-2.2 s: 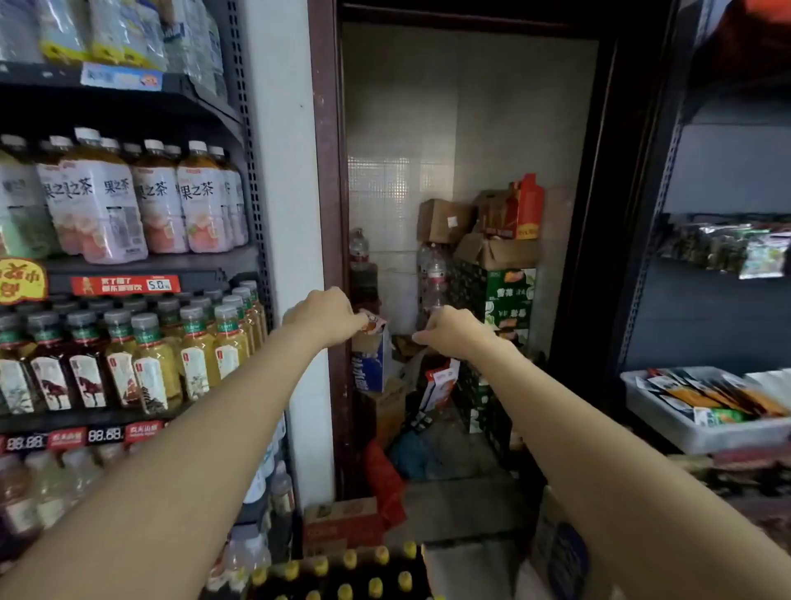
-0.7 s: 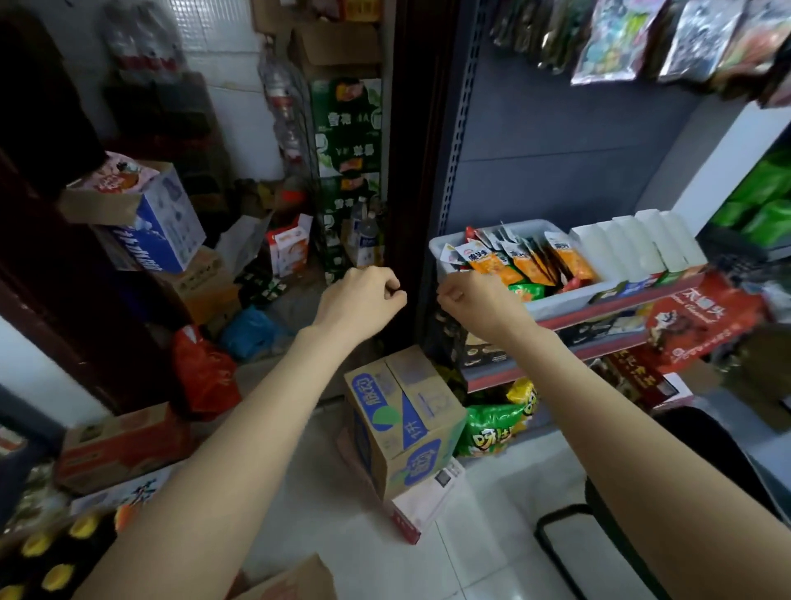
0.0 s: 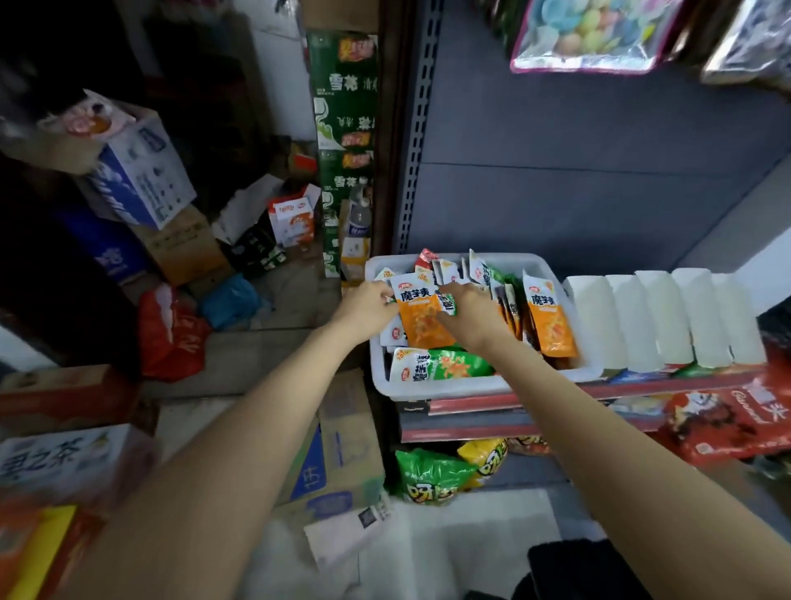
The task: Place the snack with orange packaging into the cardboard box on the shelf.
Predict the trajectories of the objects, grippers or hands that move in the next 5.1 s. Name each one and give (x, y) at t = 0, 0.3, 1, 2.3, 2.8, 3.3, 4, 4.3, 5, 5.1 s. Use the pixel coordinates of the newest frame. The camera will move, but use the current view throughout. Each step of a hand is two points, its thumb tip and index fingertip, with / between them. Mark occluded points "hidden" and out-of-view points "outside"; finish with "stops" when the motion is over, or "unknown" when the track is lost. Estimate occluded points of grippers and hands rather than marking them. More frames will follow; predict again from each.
orange snack packet: (421, 309) (421, 307) (470, 257) (628, 239) (724, 253) (769, 265) (735, 284) (730, 289) stops
left hand: (396, 304)/(399, 305) (403, 302)/(406, 302) (454, 245)/(439, 218) (603, 228)/(602, 194) (691, 248)/(677, 212) (719, 270)/(711, 253) (713, 288)/(704, 259) (713, 285)/(705, 257) (714, 279)/(706, 256) (714, 275)/(705, 253)
right hand: (436, 308)/(441, 283) (419, 312)/(429, 275) (475, 251)/(478, 228) (627, 235)/(633, 203) (715, 247)/(721, 219) (772, 259)/(775, 251) (731, 285)/(738, 282) (731, 275)/(721, 276) (728, 270)/(720, 267) (727, 271)/(717, 258)

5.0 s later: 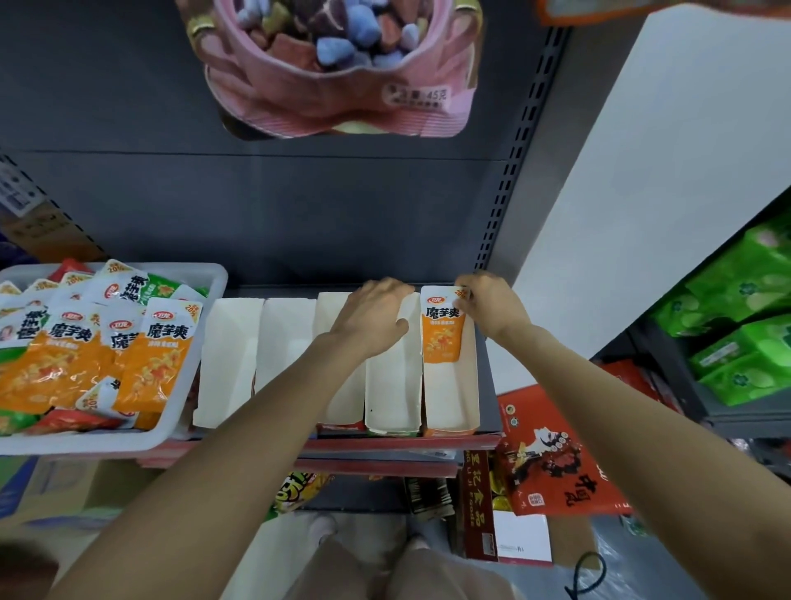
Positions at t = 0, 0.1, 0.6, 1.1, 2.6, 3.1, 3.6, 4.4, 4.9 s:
orange snack packet: (157, 355) (157, 355) (157, 355) (154, 360) (326, 267) (455, 283) (455, 296) (443, 331) (442, 323)
left hand: (405, 312)/(412, 276) (401, 306)/(408, 273) (246, 280)/(254, 266) (117, 328)/(110, 279) (315, 263)/(302, 199) (406, 299)/(414, 263) (406, 300)/(416, 282) (397, 292)/(405, 280) (200, 296)/(208, 286)
right hand: (458, 295)/(457, 289) (453, 298)/(453, 277) (302, 279)/(294, 272) (141, 333)/(162, 282) (334, 251)/(340, 202) (471, 273)/(481, 234) (468, 279)/(476, 250) (444, 294)/(436, 278) (268, 293)/(255, 282)

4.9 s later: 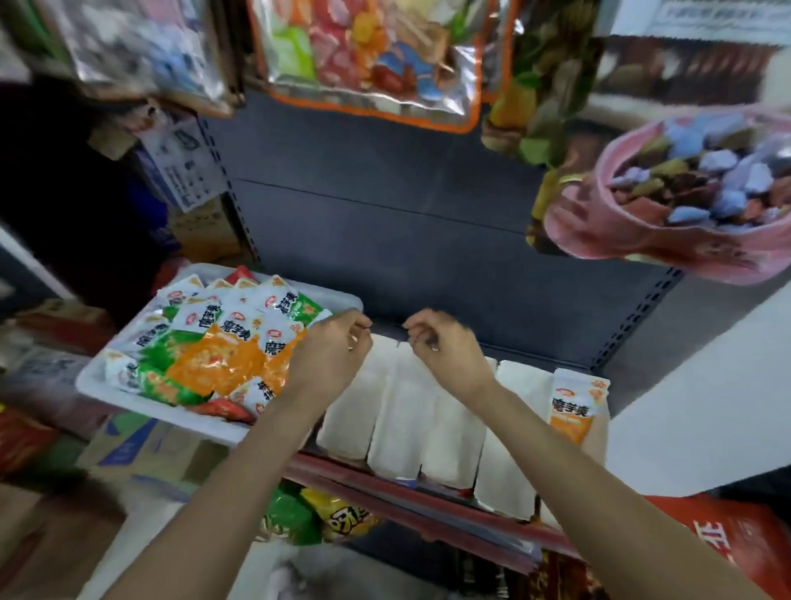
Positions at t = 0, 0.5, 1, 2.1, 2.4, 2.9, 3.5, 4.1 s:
orange snack packet: (277, 353) (277, 353) (285, 351) (286, 297) (382, 310) (532, 368) (581, 415) (566, 441)
left hand: (362, 331)/(368, 323) (237, 328)/(233, 284) (230, 350)/(233, 293) (271, 288)/(266, 241) (374, 303)/(373, 244) (521, 345)/(513, 305) (561, 430)/(552, 362) (536, 432)/(542, 369)
right hand: (417, 341)/(406, 328) (266, 327)/(301, 291) (271, 334)/(277, 296) (286, 278)/(304, 246) (387, 292)/(405, 257) (547, 356)/(562, 315) (594, 409)/(620, 374) (578, 413)/(595, 402)

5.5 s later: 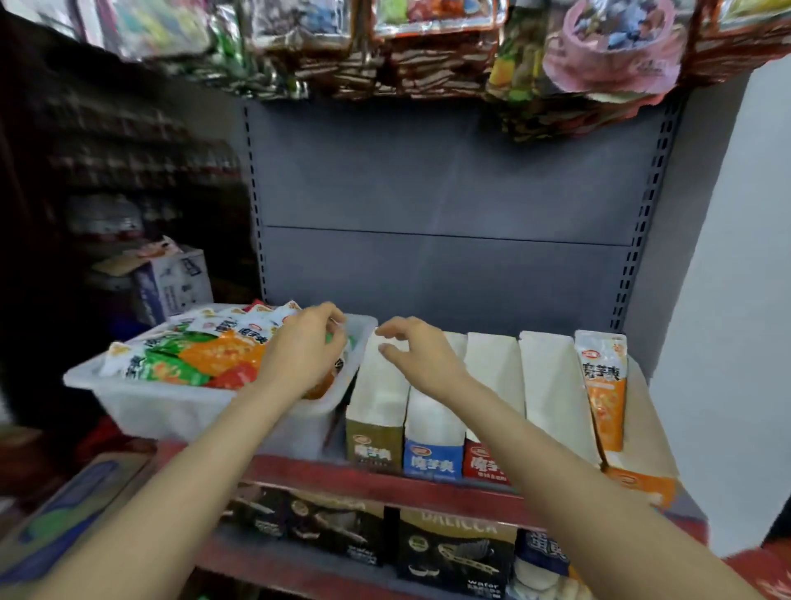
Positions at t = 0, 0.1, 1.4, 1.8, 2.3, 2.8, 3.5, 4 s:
orange snack packet: hidden hidden (340, 309) (529, 320) (627, 344) (609, 410) stops
left hand: (338, 327)/(341, 318) (301, 337)/(303, 322) (337, 295)/(334, 281) (501, 322)/(491, 283) (573, 343)/(570, 322) (572, 347)/(569, 326) (509, 327)/(515, 315) (285, 368)/(277, 329)
right hand: (380, 342)/(376, 326) (347, 345)/(345, 322) (355, 292)/(379, 247) (535, 306)/(558, 262) (623, 327)/(649, 289) (595, 362)/(599, 339) (535, 334)/(527, 314) (305, 375)/(311, 338)

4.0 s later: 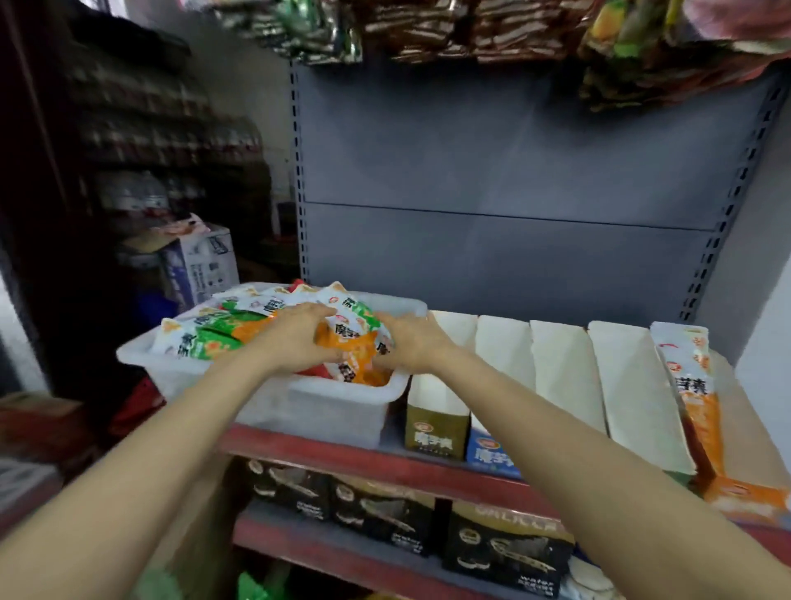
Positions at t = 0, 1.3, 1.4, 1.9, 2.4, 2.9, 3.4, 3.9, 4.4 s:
orange snack packet: (351, 344) (389, 303) (433, 305) (747, 329) (719, 403) (700, 416) (700, 414) (702, 394) (701, 413)
left hand: (345, 351)/(333, 310) (398, 289)/(391, 283) (441, 290)/(434, 282) (712, 355)/(690, 328) (698, 393)/(672, 324) (687, 395)/(662, 322) (684, 396)/(655, 320) (681, 394)/(652, 319) (689, 388)/(664, 318)
right hand: (366, 359)/(369, 320) (413, 274)/(419, 261) (454, 278)/(459, 255) (759, 296)/(764, 261) (710, 368)/(712, 340) (681, 397)/(685, 351) (678, 395)/(679, 345) (690, 367)/(692, 333) (678, 387)/(682, 314)

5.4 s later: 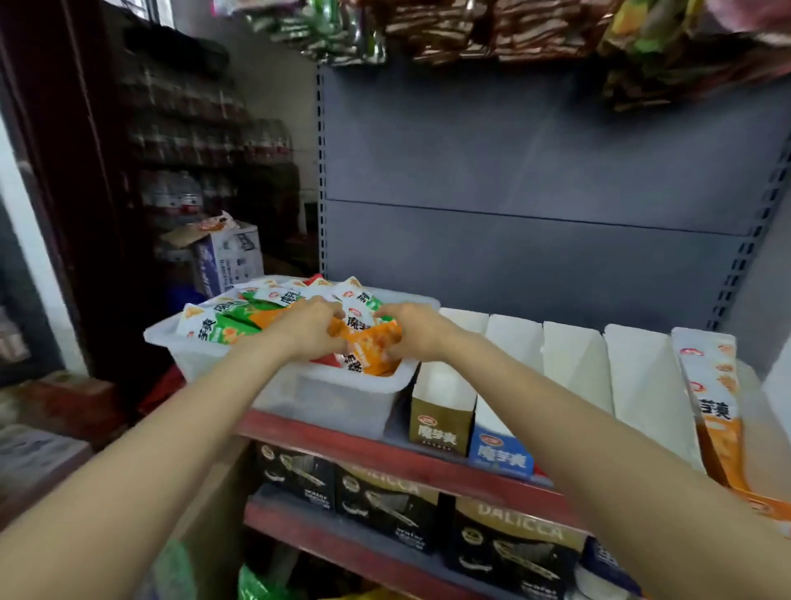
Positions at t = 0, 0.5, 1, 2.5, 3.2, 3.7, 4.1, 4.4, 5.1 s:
orange snack packet: (366, 343) (362, 332) (434, 288) (723, 424) (726, 431) stops
orange snack packet: hidden hidden hidden hidden hidden (344, 333) (355, 329) (364, 294) (691, 339)
left hand: (351, 344)/(342, 312) (346, 322)/(329, 323) (420, 290)/(402, 244) (685, 382)/(658, 320) (365, 315)/(361, 297) (333, 340)/(320, 305) (340, 312)/(328, 295) (356, 277)/(360, 275) (668, 329)/(653, 288)
right hand: (381, 351)/(374, 312) (366, 326)/(374, 320) (434, 278)/(447, 246) (703, 410)/(704, 350) (414, 327)/(409, 298) (346, 350)/(357, 292) (361, 304)/(371, 288) (386, 263)/(392, 267) (707, 317)/(736, 259)

